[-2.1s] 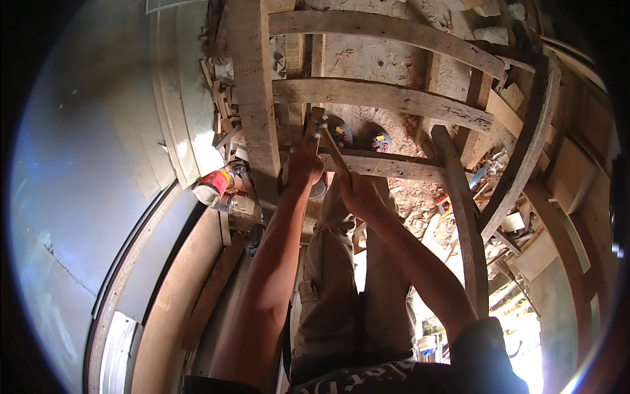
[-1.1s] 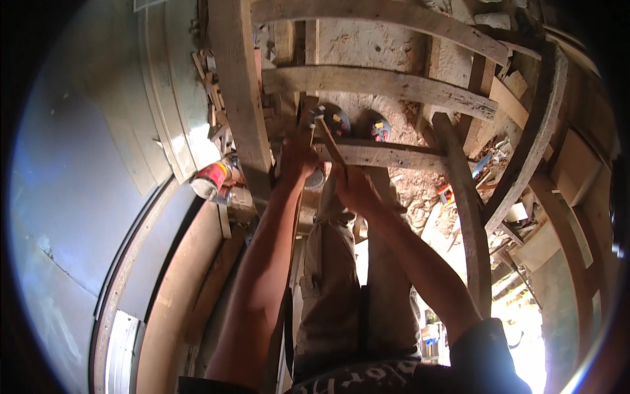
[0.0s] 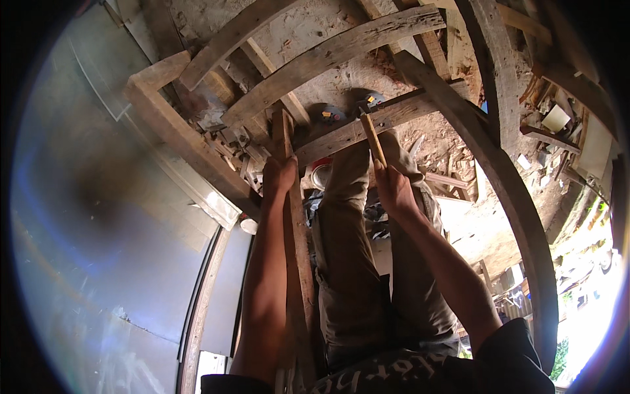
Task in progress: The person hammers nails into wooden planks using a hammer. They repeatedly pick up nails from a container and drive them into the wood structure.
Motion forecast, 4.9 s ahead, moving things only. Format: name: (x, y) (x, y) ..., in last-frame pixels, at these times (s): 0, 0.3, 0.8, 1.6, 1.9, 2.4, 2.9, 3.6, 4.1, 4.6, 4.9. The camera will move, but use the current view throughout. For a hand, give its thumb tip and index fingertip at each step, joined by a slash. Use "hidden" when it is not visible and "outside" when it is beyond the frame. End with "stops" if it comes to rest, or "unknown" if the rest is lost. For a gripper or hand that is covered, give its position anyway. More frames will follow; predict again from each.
claw hammer with wooden handle: (372, 138) (361, 147) (382, 154) (397, 128) (515, 219) (514, 223) (594, 308) hidden hidden (594, 307) (588, 313)
left hand: (293, 159)/(274, 160) (295, 164)/(273, 165) (307, 218)/(281, 201) (306, 218)/(274, 213) (316, 284)/(286, 269) (319, 299)/(290, 283) (309, 373)/(296, 359) (272, 391)/(275, 359) (260, 389)/(263, 357) (267, 375)/(266, 345) (279, 338)/(279, 308)
right hand: (377, 167)/(382, 177) (364, 181)/(370, 182) (384, 188)/(388, 189) (440, 159)/(439, 140) (524, 243)/(523, 214) (529, 253)/(536, 232) (567, 332)/(574, 317) (578, 329)/(584, 306) (580, 327)/(578, 312) (581, 307)/(571, 308) (581, 310)/(569, 311)

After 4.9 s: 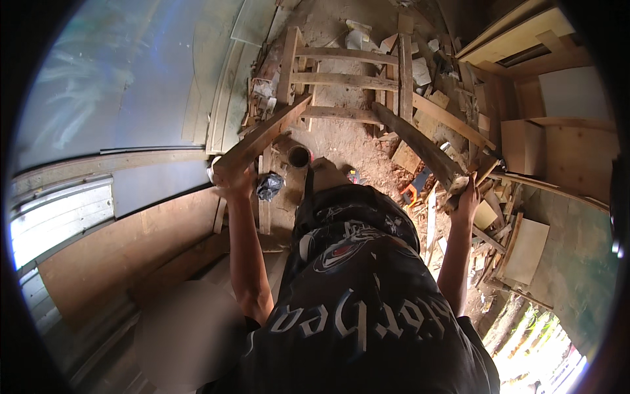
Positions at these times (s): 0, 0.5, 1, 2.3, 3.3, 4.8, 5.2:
claw hammer with wooden handle: (485, 173) (484, 166) (456, 210) (359, 183) (282, 192) (473, 171) (471, 166)
left hand: (205, 182)/(229, 162) (181, 168)/(207, 145) (221, 140)/(225, 136) (211, 152)/(232, 148) (240, 154)/(224, 137) (238, 149)/(228, 141) (239, 147)/(231, 141)
right hand: (476, 171)/(464, 179) (471, 175)/(464, 184) (436, 229)/(419, 231) (359, 207)/(362, 214) (293, 205)/(300, 193) (453, 182)/(459, 186) (451, 178)/(459, 184)

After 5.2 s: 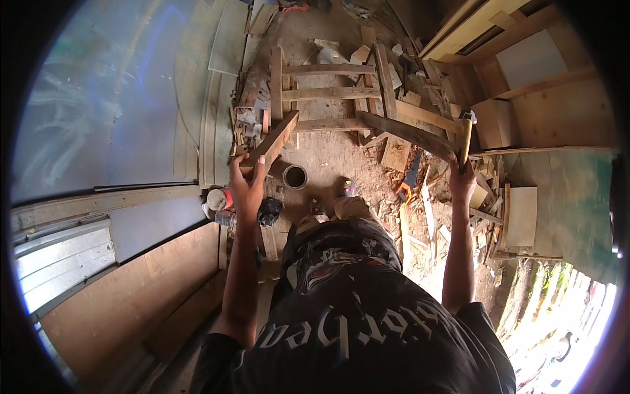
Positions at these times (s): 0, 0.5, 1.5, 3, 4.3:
claw hammer with wooden handle: (466, 140) (471, 135) (470, 147) (324, 169) (334, 167)
left hand: (261, 158)/(248, 155) (260, 159)/(251, 158) (255, 169)/(249, 162) (285, 186)/(287, 189) (301, 180)/(300, 183)
right hand: (453, 153)/(459, 158) (456, 153)/(462, 156) (458, 161)/(463, 167) (318, 174)/(322, 177) (337, 174)/(330, 165)

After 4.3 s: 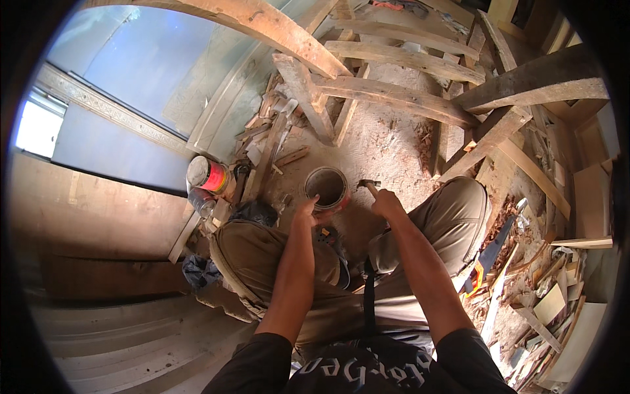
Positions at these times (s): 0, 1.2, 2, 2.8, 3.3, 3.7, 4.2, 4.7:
claw hammer with wooden handle: (374, 191) (370, 190) (372, 191) (371, 186) (378, 192) (375, 193) (362, 168) (360, 180)
small metal nail: hidden hidden hidden (291, 128) (293, 120) (295, 114) (297, 107) (327, 122)
left hand: (315, 197)/(315, 203) (323, 196)/(322, 198) (328, 199)/(326, 201) (294, 130)/(291, 128) (279, 119)/(285, 114) (277, 118)/(283, 114) (302, 108)/(301, 108) (329, 122)/(330, 117)
right hand: (375, 205)/(370, 186) (369, 202)/(382, 200) (371, 205)/(382, 205) (374, 200)/(369, 182) (383, 203)/(375, 189) (381, 202)/(372, 190) (364, 178)/(361, 188) (352, 185)/(352, 199)

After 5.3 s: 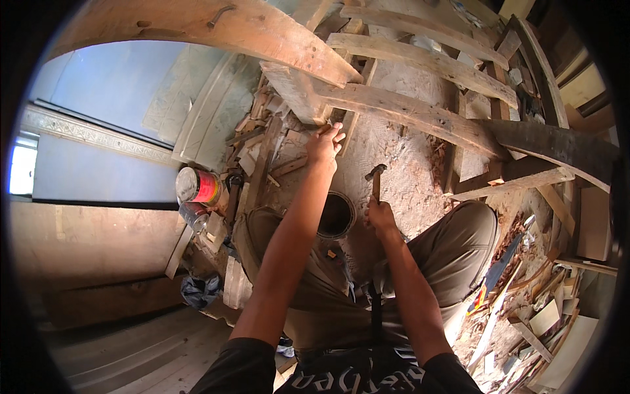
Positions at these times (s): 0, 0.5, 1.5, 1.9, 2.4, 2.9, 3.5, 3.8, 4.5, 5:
claw hammer with wooden handle: (376, 186) (380, 184) (355, 157) (365, 157) (356, 153) (372, 160) (365, 158) (354, 152) (363, 156) (368, 157)
left hand: (336, 125)/(332, 122) (337, 119)/(338, 117) (331, 120)/(334, 120) (329, 120)/(332, 119) (329, 120)/(332, 119) (328, 120)/(330, 120) (327, 117)/(329, 118) (327, 117)/(329, 119) (327, 117)/(330, 119) (257, 77)/(214, 60)
right hand: (369, 196)/(366, 207) (372, 194)/(368, 204) (341, 177)/(333, 188) (344, 176)/(336, 188) (347, 175)/(338, 187) (353, 175)/(344, 187) (350, 173)/(340, 186) (344, 172)/(337, 185) (343, 172)/(336, 187) (352, 171)/(341, 178)

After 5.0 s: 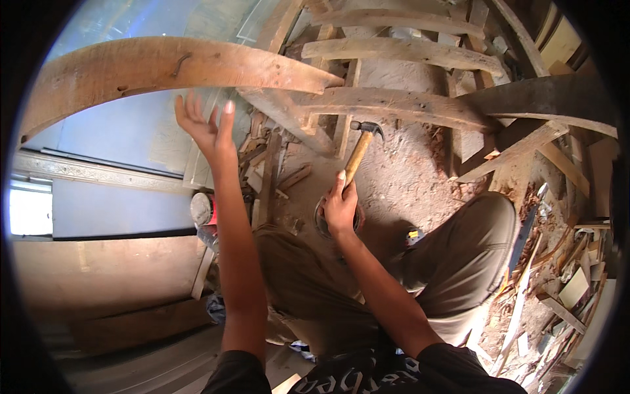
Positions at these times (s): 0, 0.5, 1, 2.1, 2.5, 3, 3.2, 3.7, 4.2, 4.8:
claw hammer with wooden handle: (356, 157) (360, 150) (348, 167) (349, 160) (330, 159) (395, 171) (345, 161) (349, 160) (362, 154) (332, 158)
left hand: (232, 105)/(192, 96) (247, 59)/(231, 47) (234, 61)/(214, 50) stops
right hand: (343, 173)/(335, 182) (355, 165)/(328, 170) (348, 185)/(321, 193) (340, 179)/(317, 190) (340, 180)/(320, 194) (360, 178)/(335, 187) (342, 182)/(320, 197) (343, 180)/(325, 192) (362, 174)/(333, 189) (334, 176)/(315, 192)

